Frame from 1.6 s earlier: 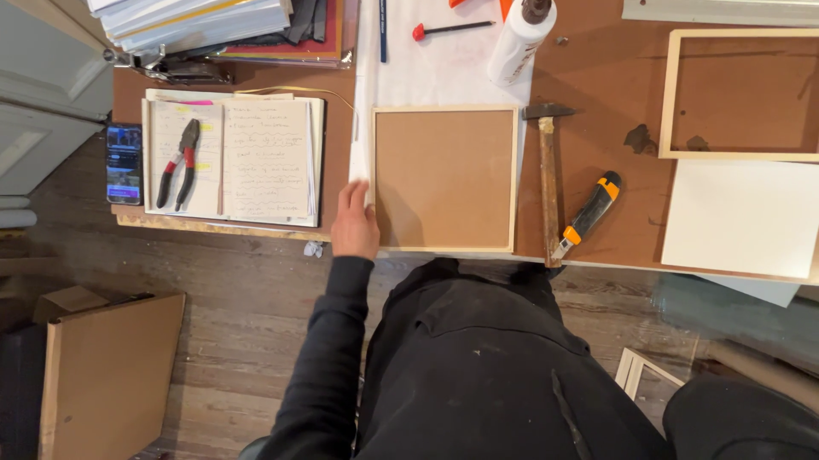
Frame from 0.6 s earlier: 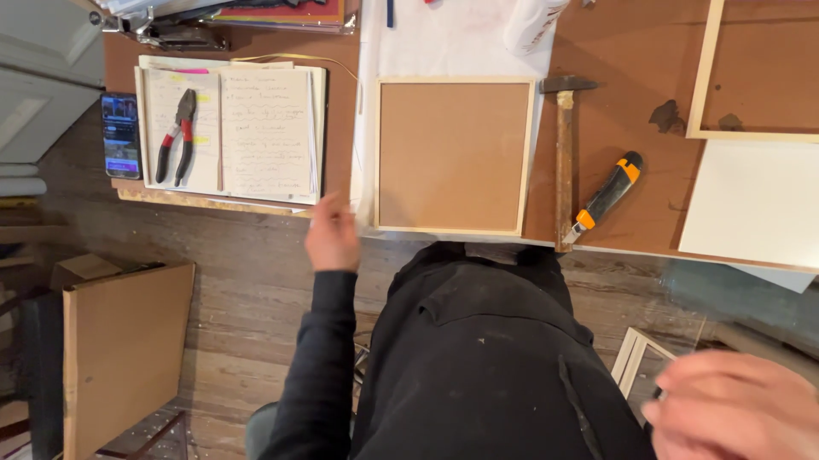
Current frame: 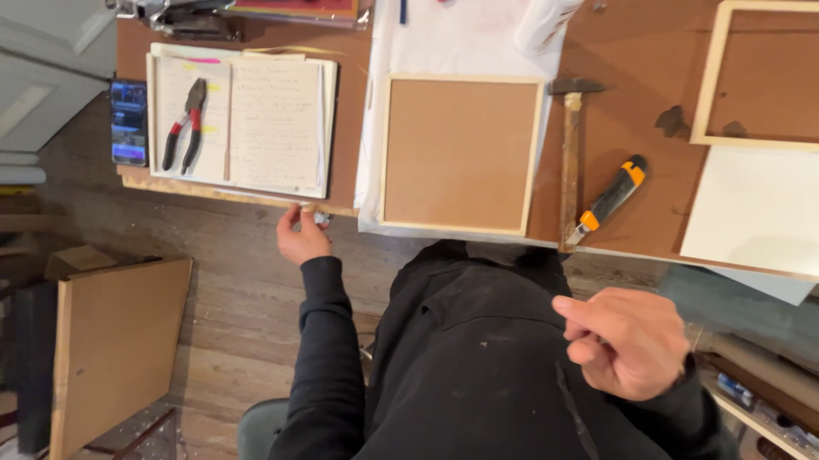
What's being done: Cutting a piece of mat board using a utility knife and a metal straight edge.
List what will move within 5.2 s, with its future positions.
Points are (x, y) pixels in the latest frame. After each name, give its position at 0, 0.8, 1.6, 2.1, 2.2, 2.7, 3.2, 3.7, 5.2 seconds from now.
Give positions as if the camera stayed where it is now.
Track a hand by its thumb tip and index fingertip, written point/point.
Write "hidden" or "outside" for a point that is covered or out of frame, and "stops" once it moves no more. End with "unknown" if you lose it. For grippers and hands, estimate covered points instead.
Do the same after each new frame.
small white card: hidden hidden (328, 222) (292, 322) (350, 277) (533, 253) (270, 186) (224, 157) (224, 157)
left hand: (306, 212)/(296, 207) (305, 210)/(308, 217) (332, 245)/(336, 246) (304, 365)/(309, 370) (343, 331)/(344, 337) (471, 283)/(472, 288) (278, 231)/(282, 227) (378, 215)/(378, 201) outside
right hand: (565, 346)/(566, 302) (528, 305)/(534, 287) (495, 312)/(505, 291) (499, 321)/(494, 297) (507, 301)/(495, 268) (600, 270)/(587, 263) (549, 260)/(538, 251) (511, 230)/(511, 218) (525, 216)/(527, 203)

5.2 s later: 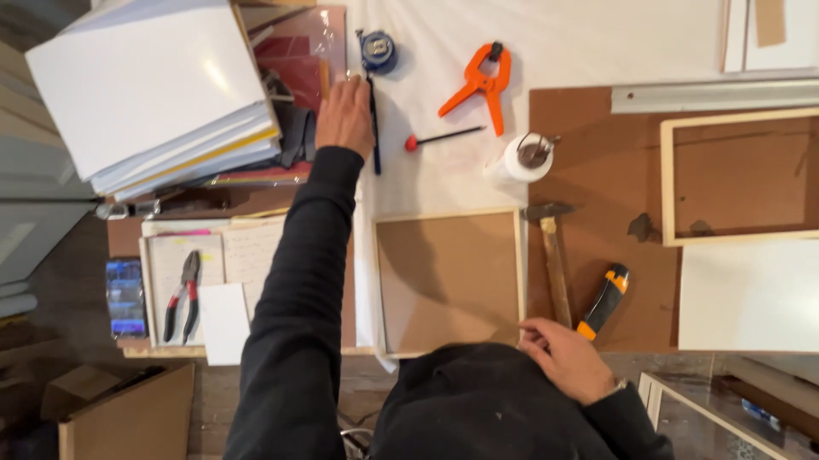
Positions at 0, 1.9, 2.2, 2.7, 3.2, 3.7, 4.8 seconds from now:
long white mat board strip: hidden hidden hidden (330, 370) (328, 361) outside (717, 357)
left hand: (363, 110)/(364, 85) (327, 53)/(333, 52) (343, 113)/(347, 115) (278, 283)/(265, 281) (314, 387)/(319, 374) outside (568, 354)/(585, 350)
right hand: (525, 344)/(524, 326) (545, 327)/(543, 316) (546, 326)/(544, 316) (541, 344)/(539, 328) (546, 398)/(540, 377) (517, 437)/(504, 416) (771, 373)/(781, 346)

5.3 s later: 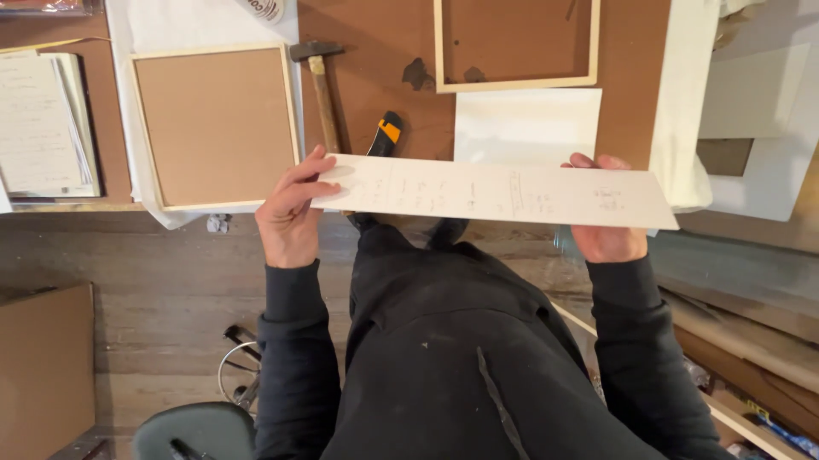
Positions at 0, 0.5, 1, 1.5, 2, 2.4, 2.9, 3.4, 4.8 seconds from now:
long white mat board strip: (493, 192) (478, 171) (394, 181) (464, 52) (766, 177) (646, 149) (518, 82) (449, 67) (414, 141)
left hand: (326, 198)/(334, 188) (312, 179)/(312, 159) (260, 135)/(224, 90) (411, 135)/(416, 111) (457, 221)/(464, 207) (444, 196)/(452, 189) (515, 138)/(520, 110) (429, 75)/(430, 67) (255, 96)/(266, 98)
right hand: (615, 181)/(603, 164) (611, 185)/(609, 180) (547, 217)/(542, 194) (466, 218)/(472, 186) (720, 198)/(717, 187) (630, 227)/(620, 228) (522, 206)/(485, 209) (526, 218)/(518, 214) (560, 209)/(552, 193)

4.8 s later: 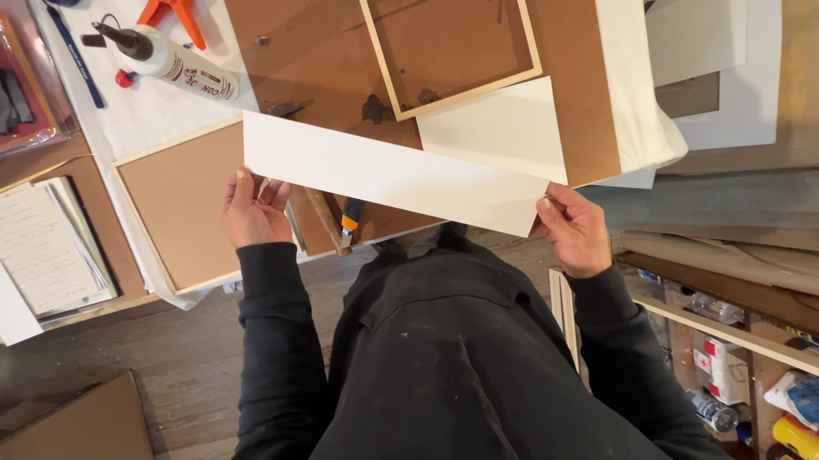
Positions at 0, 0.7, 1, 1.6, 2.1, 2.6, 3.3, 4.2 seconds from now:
long white mat board strip: (390, 174) (616, 74) (586, 88) (551, 93) (567, 83) (559, 79) (571, 61) (571, 61)
small white eraser: hidden hidden (373, 204) (399, 211) (403, 216) (415, 219) (426, 220) (268, 263)
left hand: (237, 171)/(247, 170) (277, 179)/(288, 171) (371, 201)/(379, 194) (399, 208)/(402, 201) (404, 214)/(405, 206) (415, 217)/(416, 210) (425, 220)/(426, 212) (284, 259)/(258, 250)
right hand: (543, 202)/(532, 187) (626, 181)/(626, 169) (609, 197)/(610, 197) (579, 200)/(578, 197) (591, 183)/(589, 190) (591, 176)/(588, 189) (592, 186)/(601, 157) (506, 213)/(505, 209)

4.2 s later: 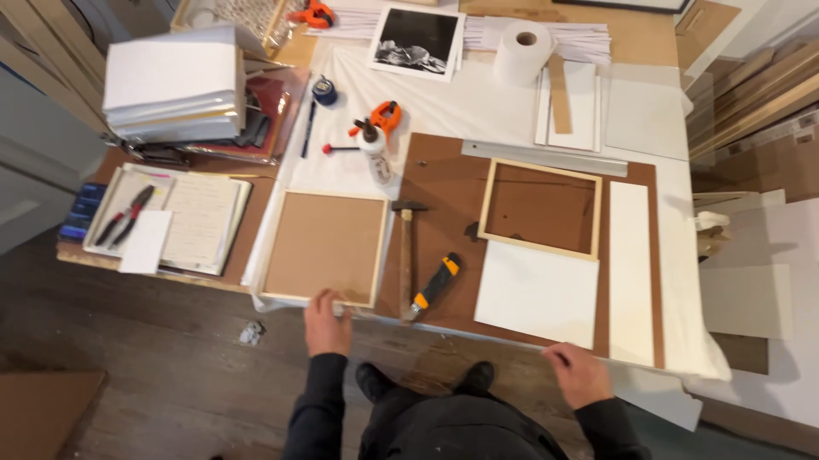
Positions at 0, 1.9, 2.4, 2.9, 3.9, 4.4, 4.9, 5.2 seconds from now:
small white eraser: (338, 308) outside hidden hidden (610, 348) (634, 337) (636, 307) (648, 305)
left hand: (350, 311)/(338, 294) (302, 261)/(287, 238) unknown
right hand: (551, 354)/(550, 351) outside unknown

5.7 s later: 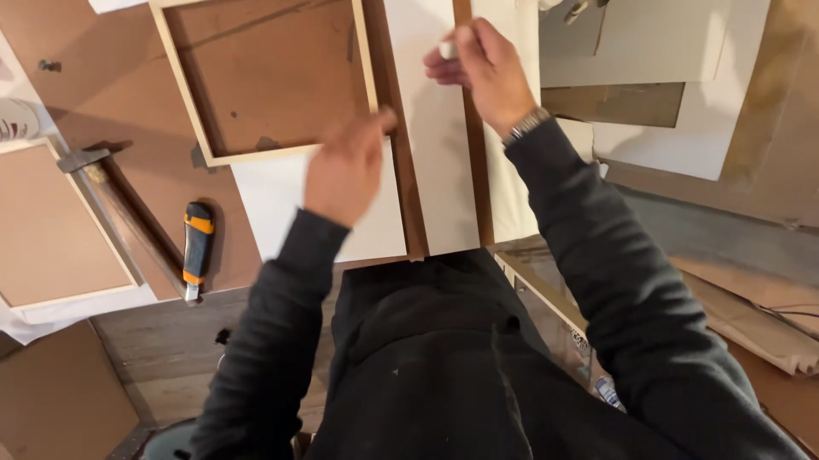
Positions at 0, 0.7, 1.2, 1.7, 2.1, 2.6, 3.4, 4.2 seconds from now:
small white eraser: (447, 50) (495, 242) (444, 147) hidden hidden hidden hidden hidden
left hand: (376, 141)/(388, 121) (386, 97)/(404, 71) (413, 118)/(411, 66) (406, 104)/(406, 60) (413, 115)/(409, 55) (408, 102)/(406, 54) (404, 104)/(406, 49) (413, 120)/(409, 57)
right hand: (465, 31)/(448, 45) (495, 255)/(499, 241) (449, 160)/(449, 149) (437, 158)/(437, 151) (447, 182)/(447, 173) (452, 153)/(448, 144) (454, 164)/(447, 154) (430, 232)/(428, 226)

